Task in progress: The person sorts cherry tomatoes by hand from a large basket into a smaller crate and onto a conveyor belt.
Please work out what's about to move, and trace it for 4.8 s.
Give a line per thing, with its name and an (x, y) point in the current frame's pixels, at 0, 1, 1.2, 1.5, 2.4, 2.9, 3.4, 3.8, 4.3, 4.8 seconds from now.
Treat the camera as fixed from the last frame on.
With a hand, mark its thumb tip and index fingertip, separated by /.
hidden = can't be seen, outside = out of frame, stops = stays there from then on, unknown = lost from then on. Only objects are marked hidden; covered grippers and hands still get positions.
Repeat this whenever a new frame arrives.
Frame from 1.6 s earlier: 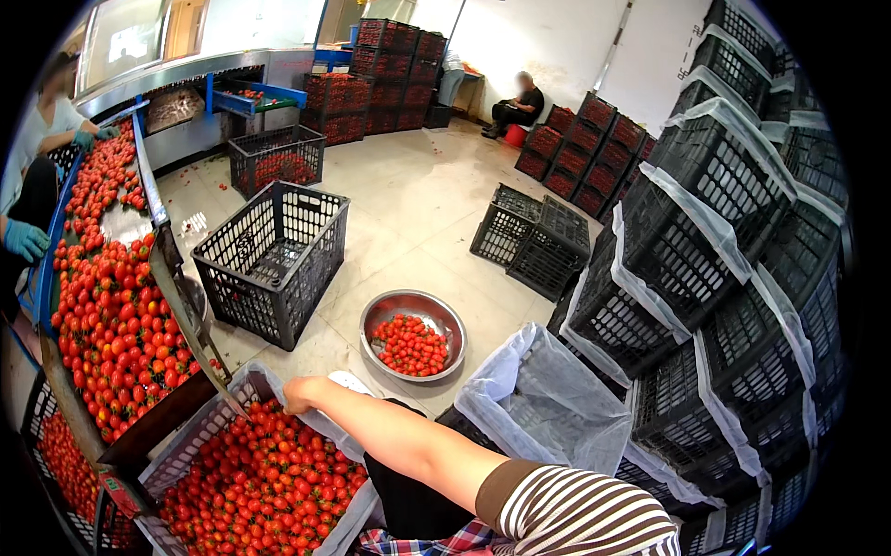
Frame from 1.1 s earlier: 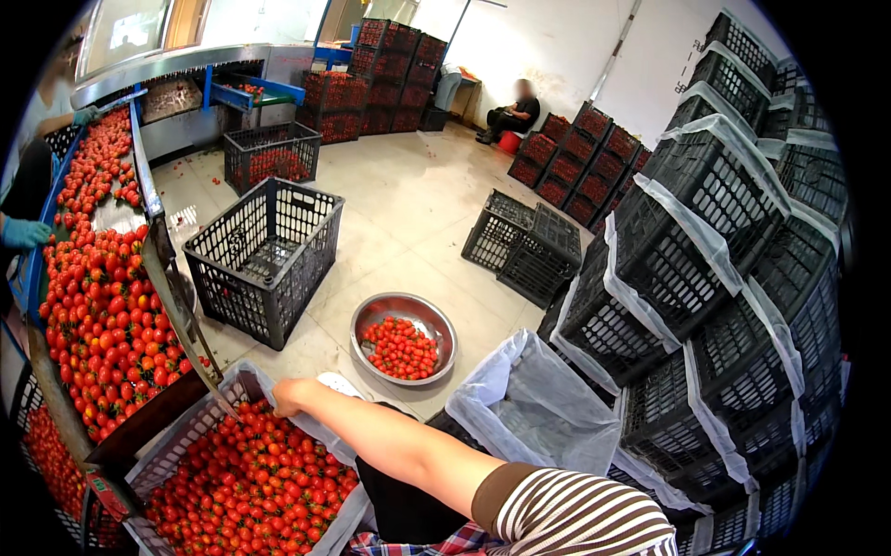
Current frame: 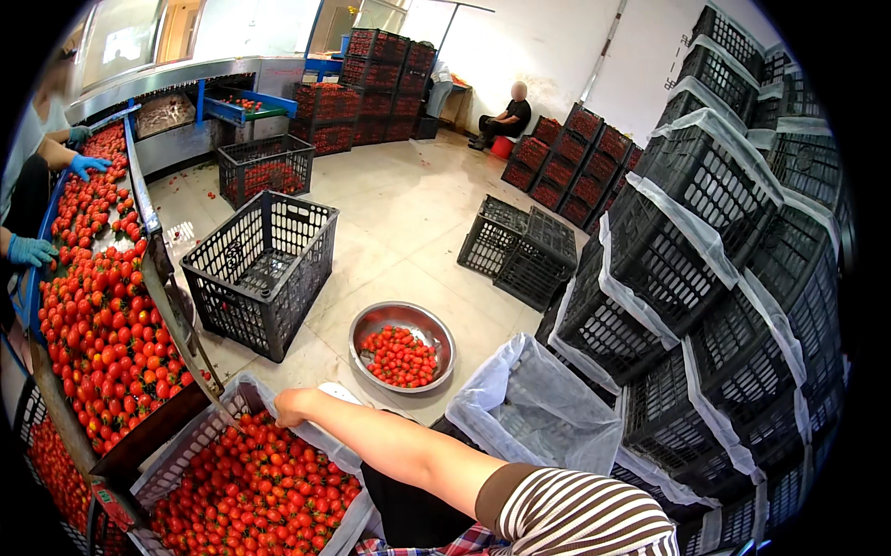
metal chute gate with lever: (157, 428) (157, 428) (157, 428) (157, 428) (157, 428) (168, 450) (203, 467) (209, 473) stops
right hand: (278, 430)/(291, 417) (283, 429)/(293, 419) (275, 426)/(283, 418) (273, 412)/(289, 401) (236, 378)/(244, 373) (190, 318)/(192, 333) (278, 450)/(274, 432) (220, 474)/(196, 435) (213, 476)/(189, 434) (221, 494)/(191, 415)

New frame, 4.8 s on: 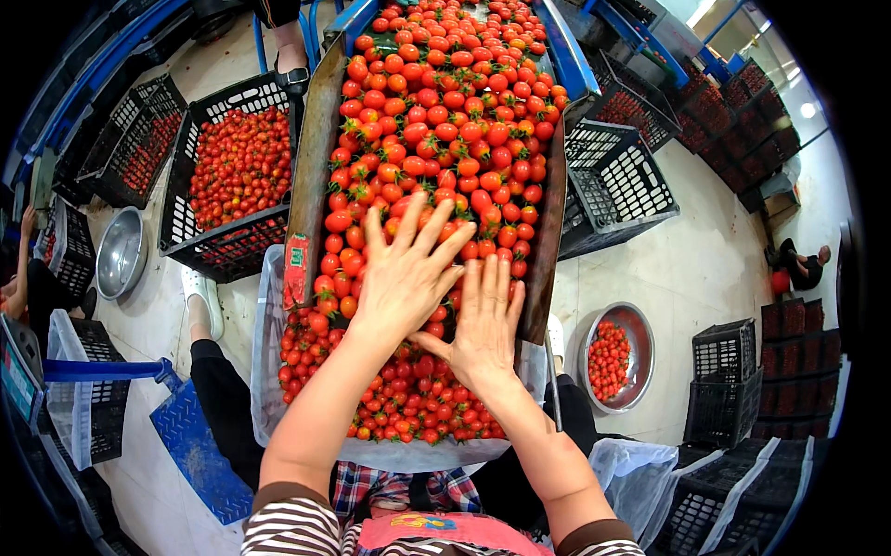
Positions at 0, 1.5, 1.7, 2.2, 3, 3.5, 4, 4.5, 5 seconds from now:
left hand: (455, 266)/(465, 225) (397, 250)/(390, 229) (426, 174)/(404, 129) (429, 307)/(433, 264) (478, 240)/(475, 184) (413, 281)/(403, 254) (482, 178)/(453, 167) (451, 257)/(448, 216) (344, 144)/(343, 132)
right hand: (413, 338)/(472, 263) (431, 327)/(459, 282) (420, 331)/(450, 275) (428, 330)/(461, 278) (427, 336)/(456, 285) (429, 337)/(451, 316) (430, 340)/(451, 314) (427, 346)/(450, 318) (433, 340)/(444, 330)

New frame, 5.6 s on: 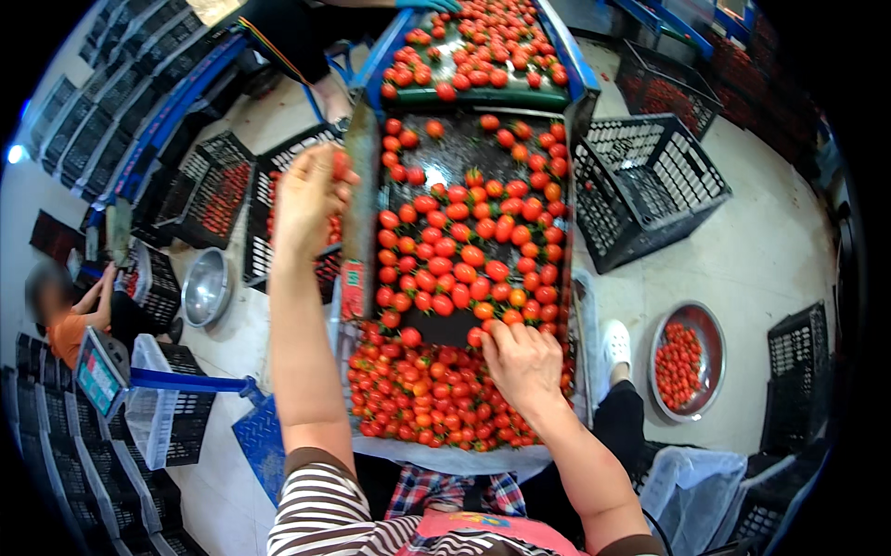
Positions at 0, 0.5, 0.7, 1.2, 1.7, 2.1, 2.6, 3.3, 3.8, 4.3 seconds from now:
metal chute gate with lever: (448, 327) (448, 327) (448, 327) (448, 327) (465, 339) (476, 251) (459, 262) stops
red cherry tomato: (340, 163) (290, 137) hidden hidden hidden hidden hidden hidden hidden hidden
left hand: (327, 145)/(343, 156) (292, 133)/(317, 140) (419, 176)/(400, 148) (552, 224)/(548, 180) (473, 355)/(484, 327) (451, 358)/(454, 343) (431, 434)/(451, 422) (390, 345)/(401, 327) (494, 348)/(477, 319) (544, 426)/(555, 408)
right hand: (487, 336)/(496, 330) (490, 335)/(499, 333) (483, 333)/(501, 304) (488, 358)/(508, 370) (578, 372)/(597, 346) (603, 166)/(610, 176) (476, 430)/(468, 416) (533, 344)/(530, 323) (547, 403)/(551, 387) (586, 394)/(586, 381)

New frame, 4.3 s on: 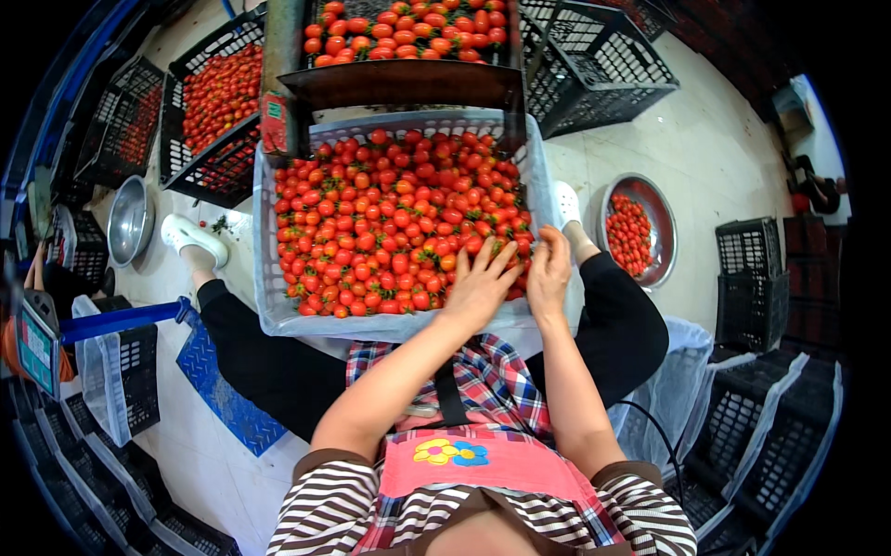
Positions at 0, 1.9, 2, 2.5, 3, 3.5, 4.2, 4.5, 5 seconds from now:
lined crate of cherry tomatoes: (404, 227) (355, 228) (347, 236) (364, 254) (397, 298) (390, 285) (209, 369) (190, 394) (178, 445)
left hand: (501, 286)/(510, 265) (285, 299)/(273, 291) (286, 300)/(273, 293) (275, 278)/(261, 277) (330, 377)/(313, 369) (320, 376)/(314, 368) (213, 471)/(203, 453) (214, 476)/(205, 466) (195, 480)/(176, 494)
right hand: (543, 246)/(541, 232) (411, 415)/(415, 412) (416, 417)/(417, 416) (455, 249)/(471, 223) (557, 264)/(571, 254) (559, 266)/(571, 265) (347, 284)/(366, 279) (278, 323)/(305, 328) (249, 380)/(269, 360)

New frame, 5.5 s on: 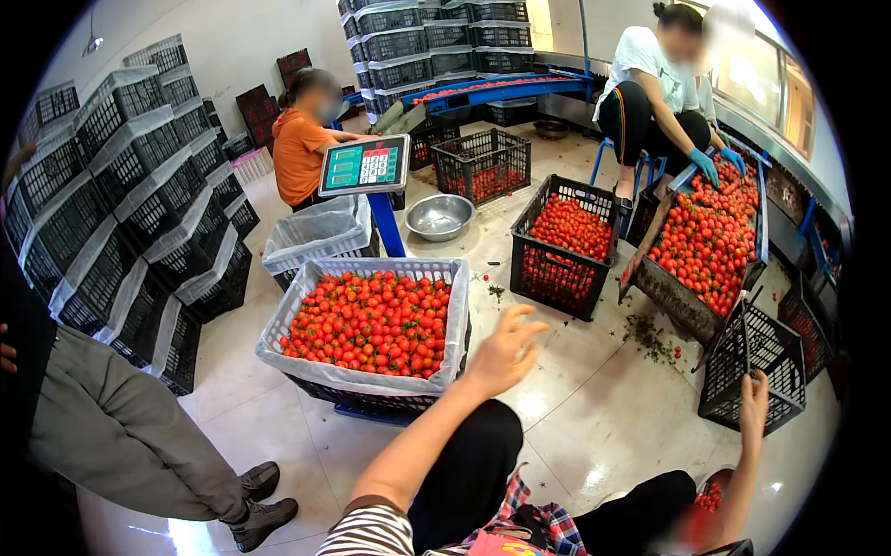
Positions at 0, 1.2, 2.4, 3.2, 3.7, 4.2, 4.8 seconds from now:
empty black crate with white liner: hidden outside (634, 393) (627, 393) (590, 385) stops
steel bowl of cherry tomatoes: (714, 498) (714, 498) (714, 498) (657, 543) (765, 440) (580, 333) (523, 294)
left hand: (532, 348)/(542, 329) (623, 355)/(635, 361) (606, 444)/(629, 425) (594, 438)/(607, 430) (709, 357)/(719, 360) (432, 334)/(469, 325) (414, 343)/(449, 328)
right hand: (746, 378)/(755, 371) outside (674, 534)/(667, 537) outside outside/(726, 548) (674, 267)/(656, 266) (533, 186)/(531, 199)

